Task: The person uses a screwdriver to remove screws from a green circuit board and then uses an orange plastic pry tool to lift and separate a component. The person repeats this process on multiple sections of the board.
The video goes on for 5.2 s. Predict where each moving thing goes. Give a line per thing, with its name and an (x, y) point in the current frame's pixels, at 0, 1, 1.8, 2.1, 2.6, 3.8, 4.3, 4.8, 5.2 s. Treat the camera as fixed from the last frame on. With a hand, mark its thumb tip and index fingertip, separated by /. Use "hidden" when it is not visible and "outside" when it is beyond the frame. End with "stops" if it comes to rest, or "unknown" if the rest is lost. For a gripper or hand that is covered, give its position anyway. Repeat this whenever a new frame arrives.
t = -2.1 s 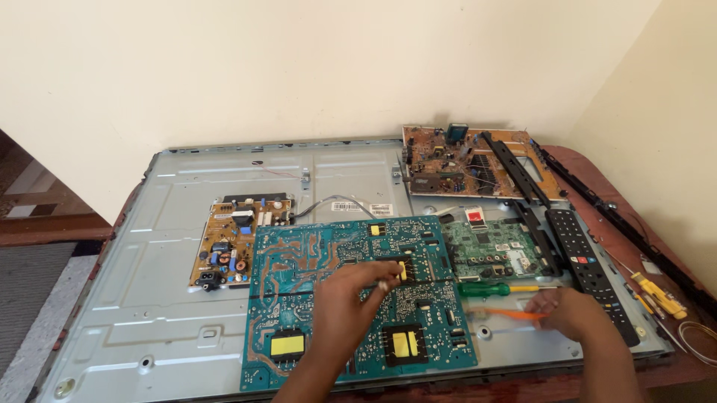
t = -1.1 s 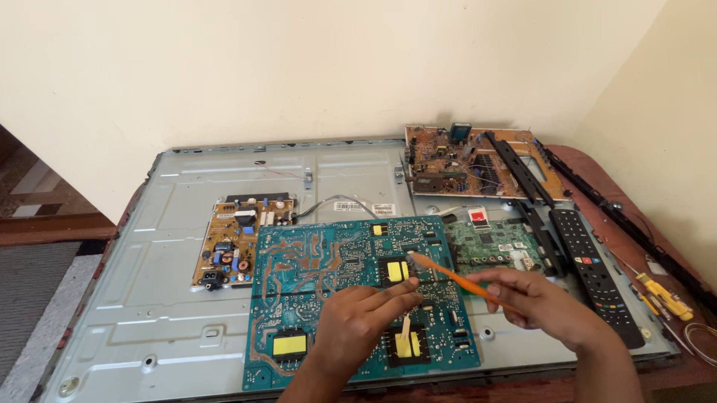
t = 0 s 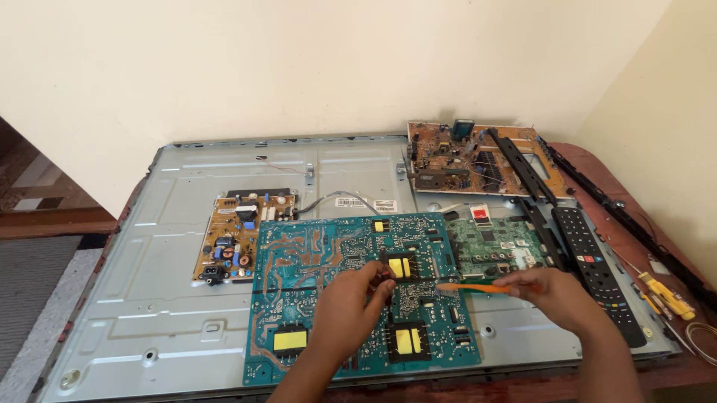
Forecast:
orange toothbrush: (488, 289) (492, 263) (520, 306) (538, 309) stops
small red-handled metal tool: (383, 276) (388, 280) (393, 285) (402, 283) (480, 246) (456, 235) (457, 239) (451, 240) (444, 236)
left hand: (391, 283)/(385, 281) (393, 290)/(387, 286) (400, 295)/(397, 287) (406, 293)/(399, 279) (441, 373)/(432, 301) (442, 392)/(445, 332) stops
right hand: (503, 287)/(489, 279) (518, 274)/(510, 265) (540, 315)/(531, 299) (414, 307)/(403, 282) (464, 253)/(466, 246) (444, 250)/(453, 238) (447, 253)/(454, 241) (441, 258)/(449, 244) (438, 250)/(444, 239)

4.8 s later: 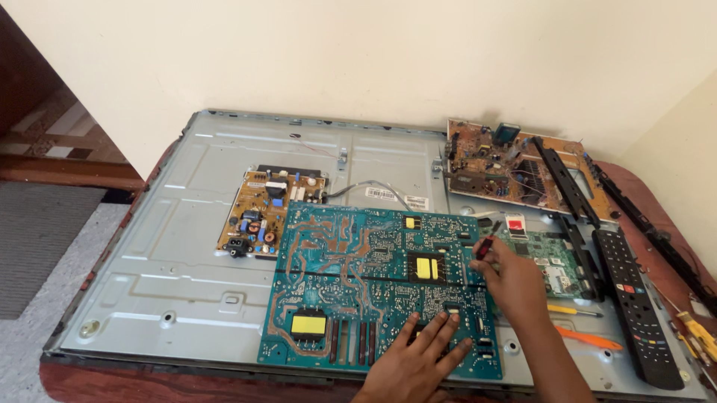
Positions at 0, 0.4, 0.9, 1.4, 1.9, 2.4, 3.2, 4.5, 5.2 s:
small red-handled metal tool: (485, 246) (479, 241) (472, 234) (469, 231) (473, 232) (472, 236) (479, 238) (493, 244) (474, 238)
right hand: (473, 263)/(482, 250) (471, 254)/(478, 244) (465, 246)/(472, 238) (464, 242)/(471, 236) (465, 248)/(473, 239) (465, 250)/(471, 240) (469, 252)/(474, 237) (479, 257)/(487, 248) (467, 249)/(476, 239)

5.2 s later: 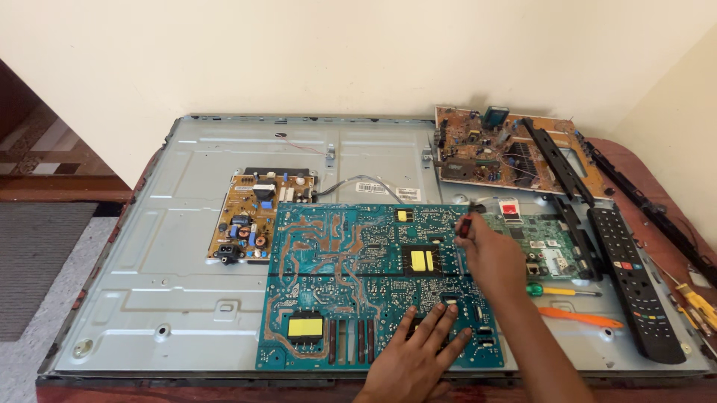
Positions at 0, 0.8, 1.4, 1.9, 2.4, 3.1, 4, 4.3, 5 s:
small red-handled metal tool: (465, 227) (469, 223) (468, 226) (472, 225) (506, 227) (494, 235) (484, 232) stops
right hand: (458, 239)/(466, 228) (461, 235)/(472, 231) (458, 240)/(468, 229) (461, 241)/(471, 229) (484, 236)/(496, 228) (479, 251)/(486, 239) (474, 248)/(483, 234) stops

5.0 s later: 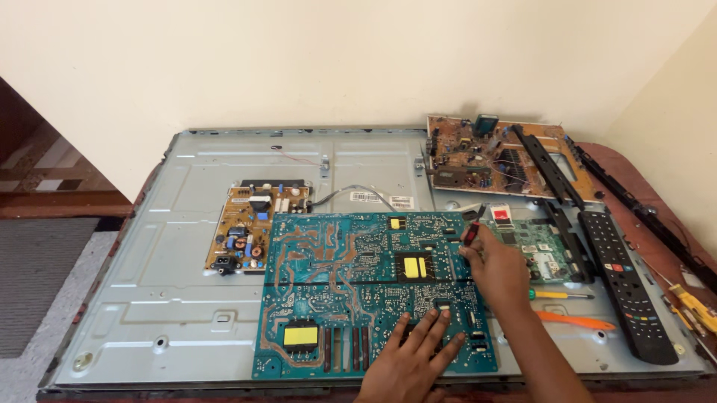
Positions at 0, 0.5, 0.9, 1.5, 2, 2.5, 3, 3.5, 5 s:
small red-handled metal tool: (472, 233) (468, 241) (474, 242) (471, 247) (468, 242) (466, 241) (467, 243) (475, 247) (472, 248)
right hand: (462, 252)/(473, 241) (461, 260)/(468, 250) (464, 263)/(472, 251) (464, 263)/(474, 256) (462, 260)/(470, 247) (460, 260)/(469, 245) (461, 263)/(468, 249) (465, 261)/(476, 251) (466, 265)/(473, 256)

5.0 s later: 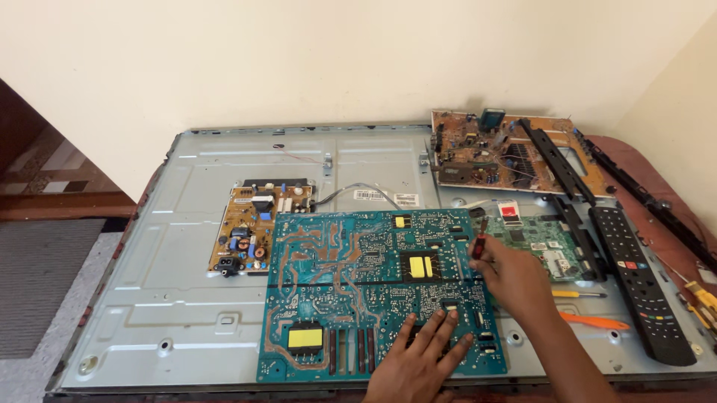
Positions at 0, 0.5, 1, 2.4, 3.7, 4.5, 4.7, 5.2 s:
small red-handled metal tool: (478, 246) (471, 242) (483, 250) (486, 247) (488, 244) (445, 302) (436, 296) (412, 276)
left hand: (460, 399)/(467, 337) (458, 398)/(467, 336) (458, 398)/(467, 335) (458, 398)/(467, 337) (458, 398)/(468, 335) (456, 313)/(448, 293) (445, 308)/(436, 295) (430, 285)/(425, 279)
right hand: (472, 264)/(479, 254) (470, 260)/(478, 249) (472, 265)/(479, 251) (474, 263)/(480, 252) (473, 256)/(482, 246) (451, 330)/(448, 320) (502, 308)/(499, 287) (558, 328)/(556, 307)

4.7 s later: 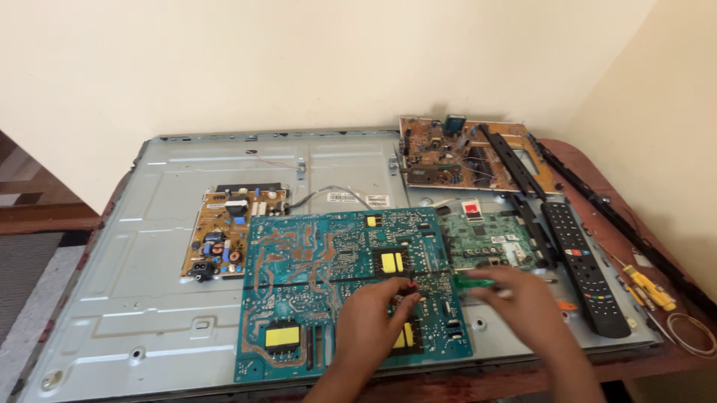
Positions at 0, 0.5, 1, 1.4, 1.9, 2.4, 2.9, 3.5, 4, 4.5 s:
orange toothbrush: (562, 306) (520, 302) (501, 298) (491, 295) (494, 280) (503, 276) (491, 264) (490, 267) (479, 278) (483, 280)
small red-handled metal tool: (408, 290) (385, 273) (376, 267) (376, 270) (404, 303) (409, 308) stops
left hand: (416, 300)/(408, 290) (402, 281)/(398, 276) (387, 271)/(386, 266) (385, 272)/(388, 269) (410, 309)/(404, 315) (416, 313)/(413, 316) stops
right hand: (470, 299)/(467, 281) (523, 317)/(520, 298) (507, 312)/(489, 302) (487, 303)/(471, 294) (500, 294)/(481, 278) (503, 289)/(490, 272) (492, 278)/(480, 266) (481, 277)/(468, 265) (478, 288)/(464, 273) (481, 285)/(469, 274)

